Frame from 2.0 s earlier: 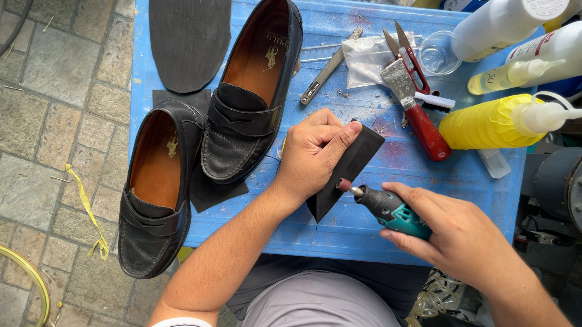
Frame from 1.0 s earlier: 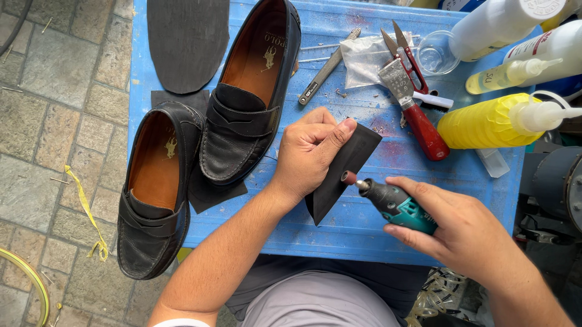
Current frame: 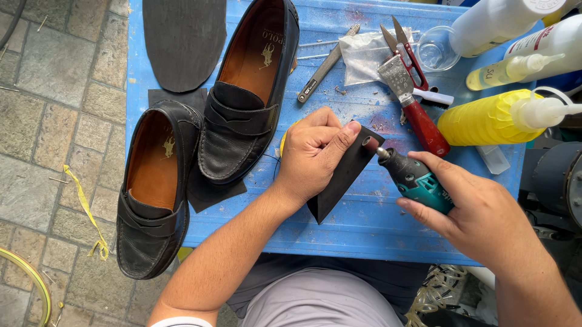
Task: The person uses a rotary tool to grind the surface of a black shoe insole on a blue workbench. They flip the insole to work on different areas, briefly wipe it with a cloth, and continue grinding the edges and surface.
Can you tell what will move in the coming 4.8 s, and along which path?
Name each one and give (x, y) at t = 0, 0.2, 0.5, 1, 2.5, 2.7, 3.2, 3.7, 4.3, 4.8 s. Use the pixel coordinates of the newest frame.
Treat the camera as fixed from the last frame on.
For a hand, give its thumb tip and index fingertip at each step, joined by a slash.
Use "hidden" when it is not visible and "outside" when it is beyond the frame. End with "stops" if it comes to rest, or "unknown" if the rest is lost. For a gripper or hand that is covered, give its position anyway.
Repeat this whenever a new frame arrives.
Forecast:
teal and black rotary tool: (418, 183) (407, 192) (407, 192) (421, 182) (419, 193) (420, 187) (406, 199) (419, 186) (415, 190) (410, 196)
right hand: (396, 211)/(408, 156) (391, 215)/(401, 159) (393, 215)/(402, 158) (403, 210)/(416, 156) (404, 217)/(414, 161) (401, 214)/(414, 160) (397, 223)/(404, 167) (402, 215)/(412, 160) (398, 219)/(406, 165) (395, 227)/(401, 172)

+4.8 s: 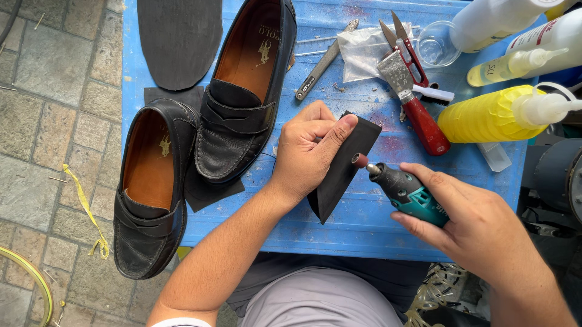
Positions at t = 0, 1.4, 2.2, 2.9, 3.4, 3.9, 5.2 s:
teal and black rotary tool: (410, 194) (450, 216) (457, 213) (456, 215) (449, 219) (448, 214) (428, 165)
black rubber insole piece: (344, 166) (362, 165) (362, 165) (362, 165) (373, 147) (344, 131) (351, 137)
left hand: (355, 126)/(357, 142) (352, 160)/(348, 132) outside outside (397, 191)/(355, 147) (338, 103)/(360, 105) (340, 108)/(366, 110)
right hand: (395, 225)/(401, 170) (463, 206)/(427, 175) (482, 214)/(431, 179) (483, 216)/(431, 180) (471, 216)/(422, 180) (431, 225)/(429, 176) (402, 188)/(421, 135)

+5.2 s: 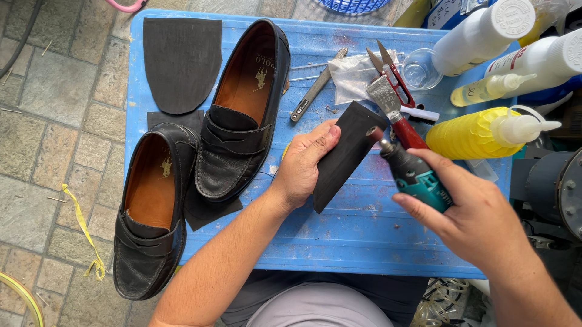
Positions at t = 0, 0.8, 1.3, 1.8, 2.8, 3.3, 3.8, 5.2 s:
teal and black rotary tool: (419, 181) (405, 189) (391, 214) (390, 214) (378, 226) (412, 200) (411, 189) (374, 231)
black rubber insole piece: (345, 154) (342, 150) (342, 147) (340, 146) (334, 142) (346, 161) (343, 161) (335, 149)
left hand: (333, 128)/(359, 129) (326, 123)/(351, 118) (325, 123)/(349, 124) (323, 122)/(350, 134) (315, 121)/(344, 129) (340, 137)/(364, 157) (334, 126)/(364, 146) (320, 122)/(344, 140)
right hand: (395, 203)/(411, 153) (382, 215)/(396, 163) (376, 238)/(384, 182) (374, 241)/(379, 183) (368, 248)/(366, 190) (393, 225)/(402, 169) (392, 213)/(404, 159) (366, 256)/(361, 198)

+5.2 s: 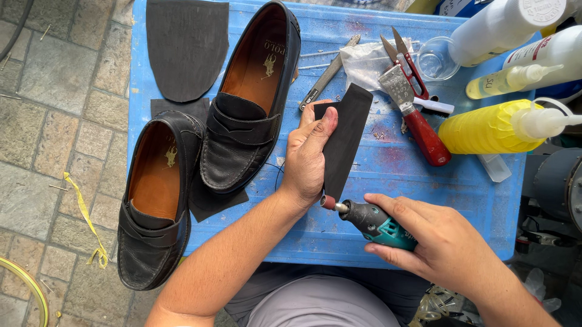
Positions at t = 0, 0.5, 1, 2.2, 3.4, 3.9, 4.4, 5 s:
teal and black rotary tool: (381, 226) (405, 213) (429, 190) (406, 224) (405, 233) (402, 232) (403, 233) (423, 193)
black rubber insole piece: (344, 142) (347, 141) (359, 157) (358, 163) (356, 164) stops
left hand: (329, 113)/(353, 132) (347, 122)/(360, 124) (357, 136)/(368, 148) (364, 145)/(350, 151) (363, 145)/(348, 150) (358, 146)/(343, 153) (358, 145)/(341, 156) (360, 149)/(363, 151)
right hand: (372, 251)/(369, 192) (391, 242)/(394, 182) (412, 219)/(421, 160) (397, 247)/(390, 195) (399, 254)/(388, 202) (396, 253)/(385, 201) (399, 253)/(385, 201) (408, 218)/(412, 165)

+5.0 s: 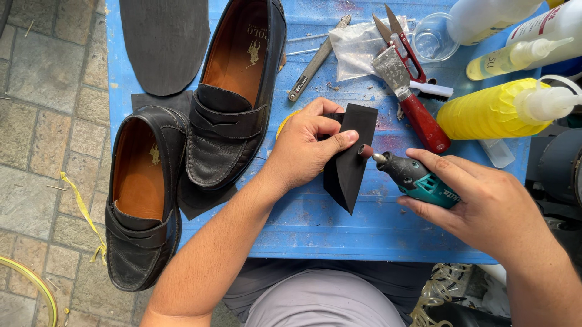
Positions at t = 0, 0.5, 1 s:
teal and black rotary tool: (422, 182) (417, 194) (410, 198)
left hand: (355, 138)/(358, 140) (355, 137)/(345, 143) (355, 136)/(343, 146)
right hand: (407, 208)/(411, 153) (407, 221)/(408, 165) (406, 223)/(400, 169)

